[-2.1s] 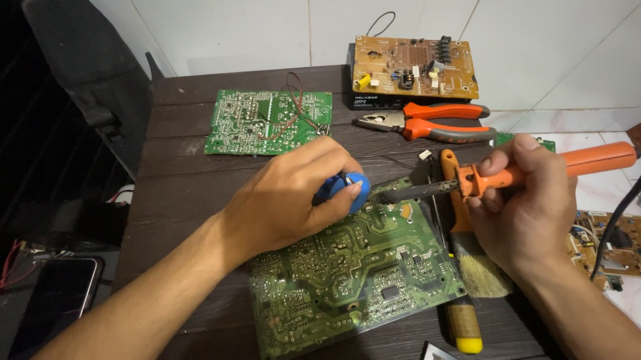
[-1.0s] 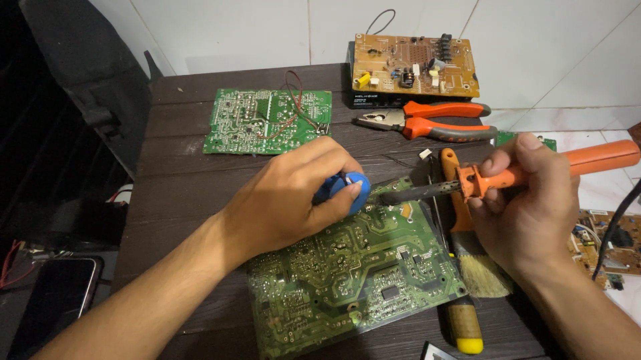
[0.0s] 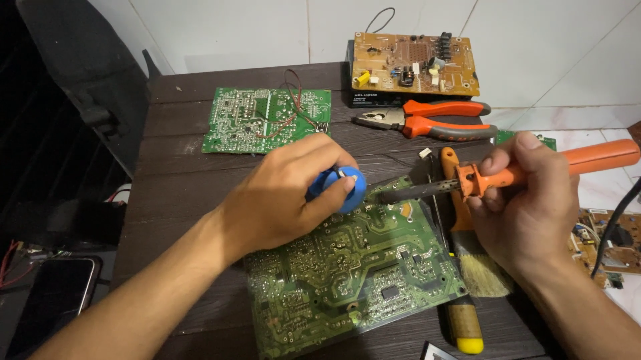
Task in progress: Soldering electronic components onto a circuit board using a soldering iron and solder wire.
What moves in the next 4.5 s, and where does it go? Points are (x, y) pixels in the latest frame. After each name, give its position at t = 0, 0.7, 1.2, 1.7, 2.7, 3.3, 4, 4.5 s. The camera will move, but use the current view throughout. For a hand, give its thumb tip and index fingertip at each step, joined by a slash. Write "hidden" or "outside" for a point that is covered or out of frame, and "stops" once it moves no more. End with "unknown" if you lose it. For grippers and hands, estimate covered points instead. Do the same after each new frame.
orange soldering iron: (504, 176) (506, 174) (508, 173) (519, 171) (511, 172) (515, 164) (529, 153) (533, 156)
blue solder wire spool: (340, 188) (336, 186) (332, 180) (323, 155) (307, 181) (308, 172) (309, 168) (313, 169)
left hand: (355, 184)/(353, 181) (352, 181)/(347, 178) (344, 173)/(344, 173) (314, 148)/(337, 143) (332, 166)/(323, 152) (326, 148)/(317, 138) (326, 152)/(314, 137) (321, 145)/(292, 166)
right hand: (524, 141)/(495, 165) (530, 140)/(501, 162) (534, 139)/(504, 160) (530, 140)/(511, 161) (530, 144)/(500, 165) (535, 134)/(514, 154) (559, 125)/(523, 145) (558, 127)/(526, 146)

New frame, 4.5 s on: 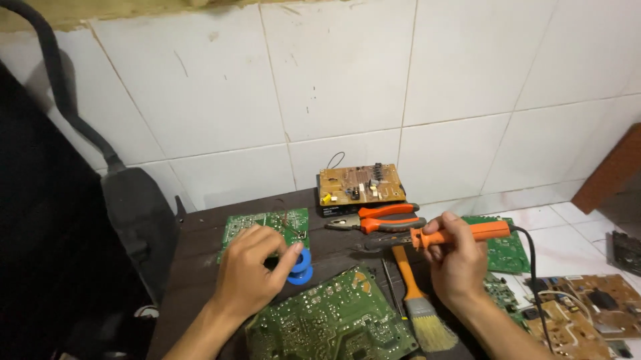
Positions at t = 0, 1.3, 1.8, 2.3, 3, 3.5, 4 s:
orange soldering iron: (439, 237) (413, 140) (355, 161) (341, 189) (346, 200) (340, 211) (342, 216)
left hand: (300, 249)/(283, 265) (292, 234)/(284, 210) (297, 235)/(281, 197) (294, 230)/(271, 193) (291, 293)/(292, 257) (302, 295)/(280, 258) (297, 287)/(285, 255)
right hand: (446, 218)/(432, 232) (436, 113)/(398, 143) (355, 152)/(342, 156) (338, 161)/(330, 194) (334, 182)/(339, 215) (320, 206)/(337, 224) (324, 207)/(342, 231)

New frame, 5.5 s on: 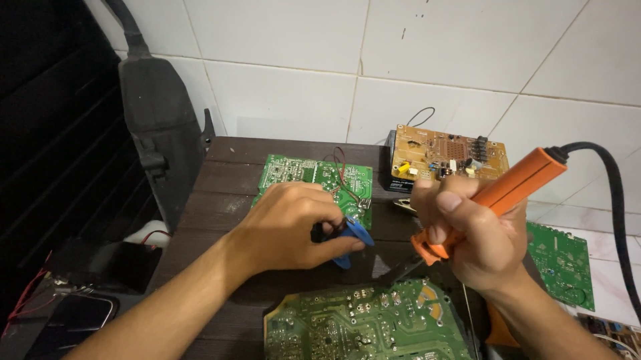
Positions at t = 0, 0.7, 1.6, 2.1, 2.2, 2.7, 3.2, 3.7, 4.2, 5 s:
orange soldering iron: (468, 218) (471, 219) (469, 221) (469, 220) (469, 220) (472, 223) (472, 219) (471, 219) (471, 220) (487, 212)
left hand: (361, 248)/(326, 239) (359, 245)/(318, 239) (343, 236)/(332, 240) (341, 231)/(343, 229) (342, 232)/(343, 228) (347, 231)/(345, 230) (346, 229)/(347, 227) (350, 229)/(348, 226) (354, 226)/(355, 224) (353, 223)/(353, 224)
right hand: (441, 199)/(454, 235) (446, 200)/(460, 236) (446, 203)/(456, 241) (446, 201)/(456, 237) (445, 200)/(457, 235) (447, 203)/(452, 238) (448, 201)/(459, 235) (447, 203)/(452, 237) (446, 202)/(452, 236) (476, 190)/(474, 225)

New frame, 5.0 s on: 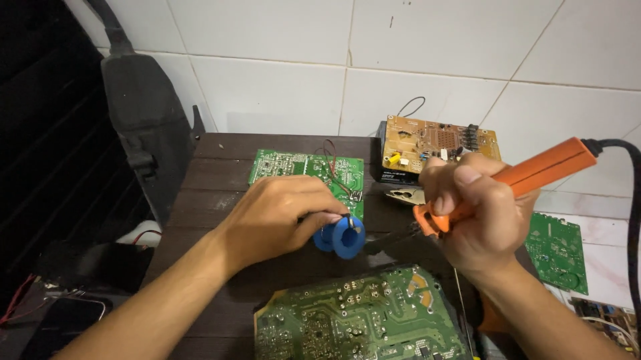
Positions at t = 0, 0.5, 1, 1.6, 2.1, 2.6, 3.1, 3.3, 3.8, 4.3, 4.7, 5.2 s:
orange soldering iron: (474, 200) (476, 198) (473, 200) (471, 200) (484, 190) (484, 186) (492, 185) (494, 184) (493, 185) (485, 187) (480, 188) (479, 188)
blue solder wire spool: (342, 236) (341, 236) (341, 235) (340, 235) (337, 229) (330, 241) (334, 235) (330, 227) (337, 233) (338, 236) stops
left hand: (341, 216)/(342, 217) (340, 217)/(343, 215) (340, 217)/(341, 214) (339, 217)/(341, 215) (324, 214)/(353, 196) (316, 250)/(352, 224) (329, 251)/(338, 226) (320, 249)/(336, 220) (330, 244)/(330, 229) (339, 255)/(326, 239) stops
right hand: (463, 178)/(462, 213) (470, 172)/(467, 205) (458, 176)/(464, 210) (461, 176)/(491, 144) (476, 165)/(471, 199) (479, 162)/(478, 196) (488, 160)/(477, 189) (494, 158)/(479, 187) (492, 159)/(478, 188) (481, 161)/(468, 192) (475, 159)/(471, 198) (471, 160)/(466, 197)

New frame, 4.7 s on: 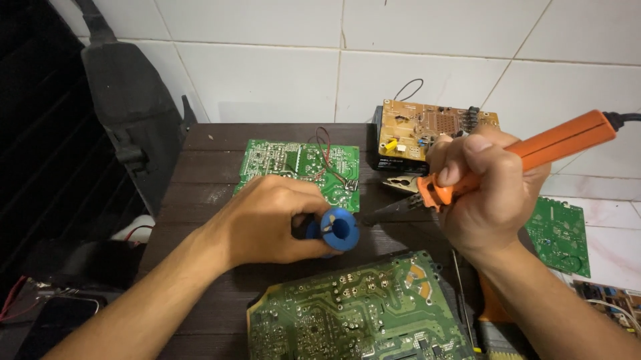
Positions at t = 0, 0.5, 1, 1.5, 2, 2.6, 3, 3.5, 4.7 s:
right hand: (476, 144)/(472, 185) (472, 145)/(466, 184) (472, 145)/(469, 183) (470, 144)/(464, 185) (471, 145)/(465, 184) (470, 143)/(467, 183) (470, 144)/(464, 183) (468, 144)/(460, 181) (461, 148)/(457, 185)

